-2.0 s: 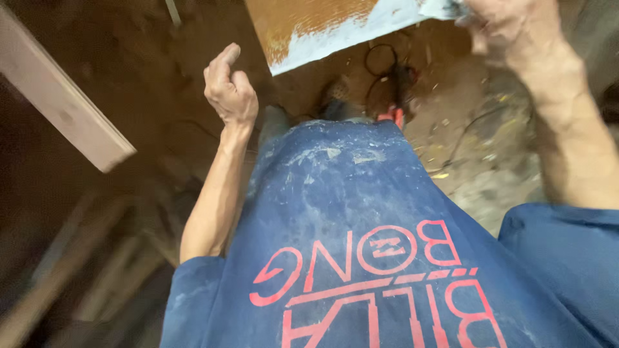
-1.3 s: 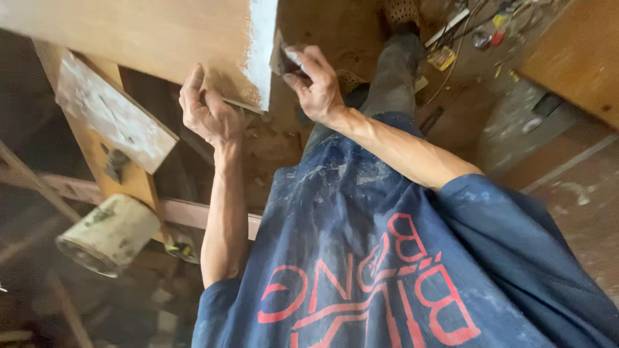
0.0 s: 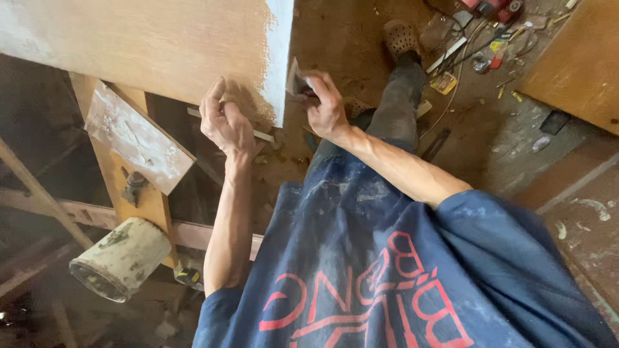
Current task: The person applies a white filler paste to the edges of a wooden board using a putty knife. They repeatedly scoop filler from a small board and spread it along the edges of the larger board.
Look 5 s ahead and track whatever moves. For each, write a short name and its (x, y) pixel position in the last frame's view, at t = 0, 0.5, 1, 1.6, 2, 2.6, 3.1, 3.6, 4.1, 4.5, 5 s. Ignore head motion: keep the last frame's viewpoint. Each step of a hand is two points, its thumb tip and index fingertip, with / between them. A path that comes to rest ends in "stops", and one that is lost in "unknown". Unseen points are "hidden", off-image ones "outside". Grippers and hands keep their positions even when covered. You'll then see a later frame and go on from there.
large wooden board: (155, 48) (191, 60) (214, 42) outside outside outside (137, 12) (136, 9) (193, 52) (250, 87) (239, 58)
filler-coated putty knife: (298, 81) (300, 109) (303, 114) outside (314, 23) (322, 17) (334, 8) outside outside outside outside
left hand: (224, 100)/(221, 79) (230, 106)/(228, 86) (231, 110)/(228, 89) (230, 111)/(230, 89) (229, 111)/(226, 88) (233, 113)/(231, 89) (235, 115)/(233, 91) (231, 111)/(228, 89) (242, 124)/(233, 104) (248, 146)/(233, 131) (230, 147)/(234, 146)
right hand: (301, 87)/(299, 71) (297, 119)/(300, 105) (298, 126)/(302, 110) outside (314, 27)/(315, 11) (321, 22)/(321, 1) (330, 18)/outside outside outside outside outside

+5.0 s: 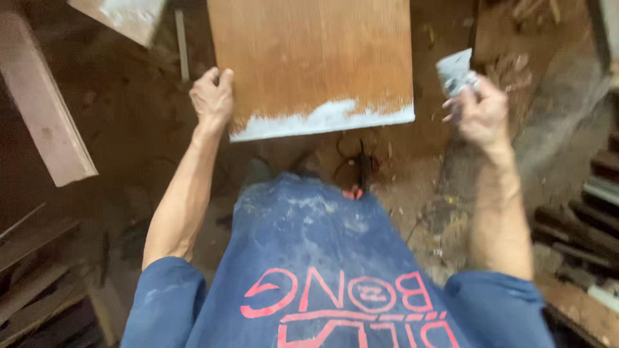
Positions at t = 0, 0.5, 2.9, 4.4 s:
large wooden board: (314, 58) (299, 19) outside outside
filler-coated putty knife: (459, 79) outside (210, 109) (448, 42)
left hand: (224, 70)/(219, 72) (210, 16)/(206, 37) outside (239, 12)/(229, 40)
right hand: (463, 82)/(456, 72) outside/(401, 10) (242, 108)/(243, 104) (411, 48)/(428, 57)

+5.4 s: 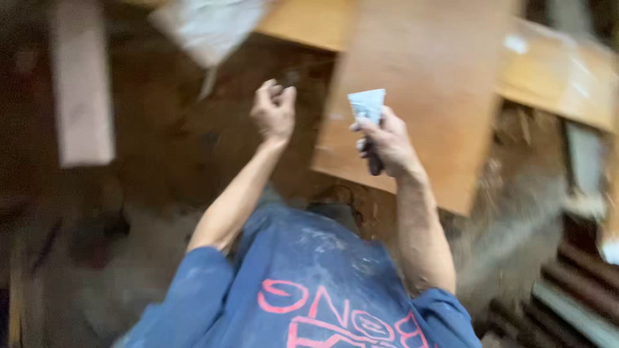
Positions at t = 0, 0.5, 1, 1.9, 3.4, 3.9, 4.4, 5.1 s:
filler-coated putty knife: (368, 116) (217, 49) (217, 49) outside (154, 55) (163, 72) (164, 92) (159, 130)
small filler mixing board: (213, 24) (217, 70) (210, 62) (172, 106) (165, 75) (176, 75) (179, 71) (159, 13)
left hand: (290, 88)/(271, 81) (229, 111)/(221, 109) (227, 107)/(214, 107) (72, 82)/(82, 85) (151, 106)/(119, 99) (151, 110)/(119, 102) (140, 105)/(110, 98) (118, 102)/(93, 85)
right hand: (359, 120)/(362, 117) (243, 59)/(231, 52) (231, 81)/(224, 66) outside (168, 87)/(161, 69) (163, 68)/(173, 71) (167, 115)/(162, 99) (160, 150)/(163, 137)

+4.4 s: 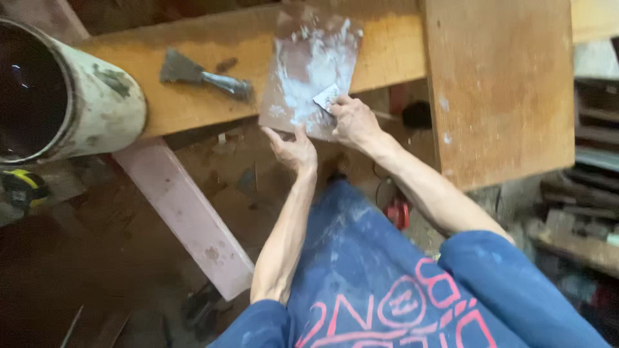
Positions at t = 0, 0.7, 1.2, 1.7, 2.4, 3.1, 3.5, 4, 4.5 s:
large wooden board: (501, 82) (501, 82) (524, 151) (532, 147) (532, 135) (528, 139) (577, 136) (563, 116) (559, 121)
filler-coated putty knife: (331, 101) (392, 138) (476, 183) (469, 169) (474, 163) (497, 172) (483, 141) (479, 143) (476, 145)
small filler mixing board: (311, 75) (276, 14) stops
left hand: (301, 124)/(260, 127) (292, 127)/(263, 117) (451, 128)/(429, 112) (469, 132)/(455, 127) (477, 130)/(461, 124) (471, 131)/(461, 123) (456, 114)/(453, 118) (437, 114)/(435, 119) (433, 115)/(437, 121)
right hand: (340, 124)/(329, 109) (397, 159)/(391, 145) (470, 189)/(481, 180) (462, 172)/(474, 170) (464, 167)/(480, 166) (486, 177)/(504, 169) (504, 149)/(488, 140) (500, 134)/(481, 143) (500, 139)/(477, 143)

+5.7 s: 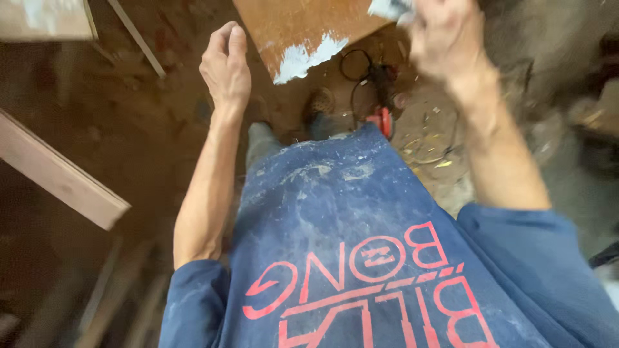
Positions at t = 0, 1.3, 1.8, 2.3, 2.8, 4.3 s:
large wooden board: (309, 27) outside outside outside outside (315, 5)
filler-coated putty knife: (395, 10) (328, 95) (362, 50) (377, 51) (390, 46) outside
left hand: (235, 25)/(232, 18) (293, 34)/(296, 20) (296, 41)/(296, 22) (301, 42)/(301, 24) (298, 42)/(300, 24) (245, 29)/(247, 26)
right hand: (406, 29)/(417, 5) (324, 108)/(335, 94) (355, 57)/(366, 47) (369, 53)/(382, 42) (380, 53)/(396, 40) outside

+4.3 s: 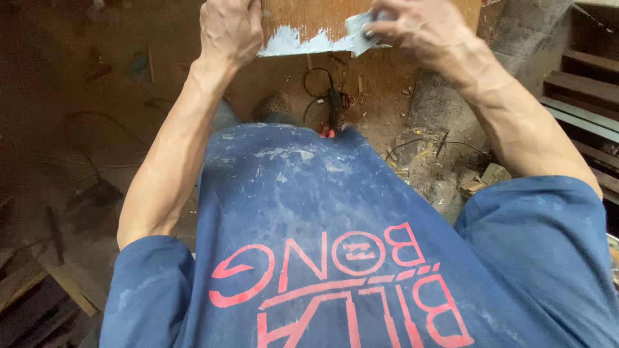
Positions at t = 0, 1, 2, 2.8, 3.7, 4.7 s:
large wooden board: (334, 19) hidden (351, 23) outside outside outside
filler-coated putty knife: (368, 31) (325, 17) (342, 45) (383, 74) (325, 96) (340, 117)
right hand: (396, 32)/(365, 29) (346, 21)/(319, 23) (373, 49)/(345, 46) (370, 81)/(387, 72) (314, 103)/(323, 95) (330, 119)/(344, 115)

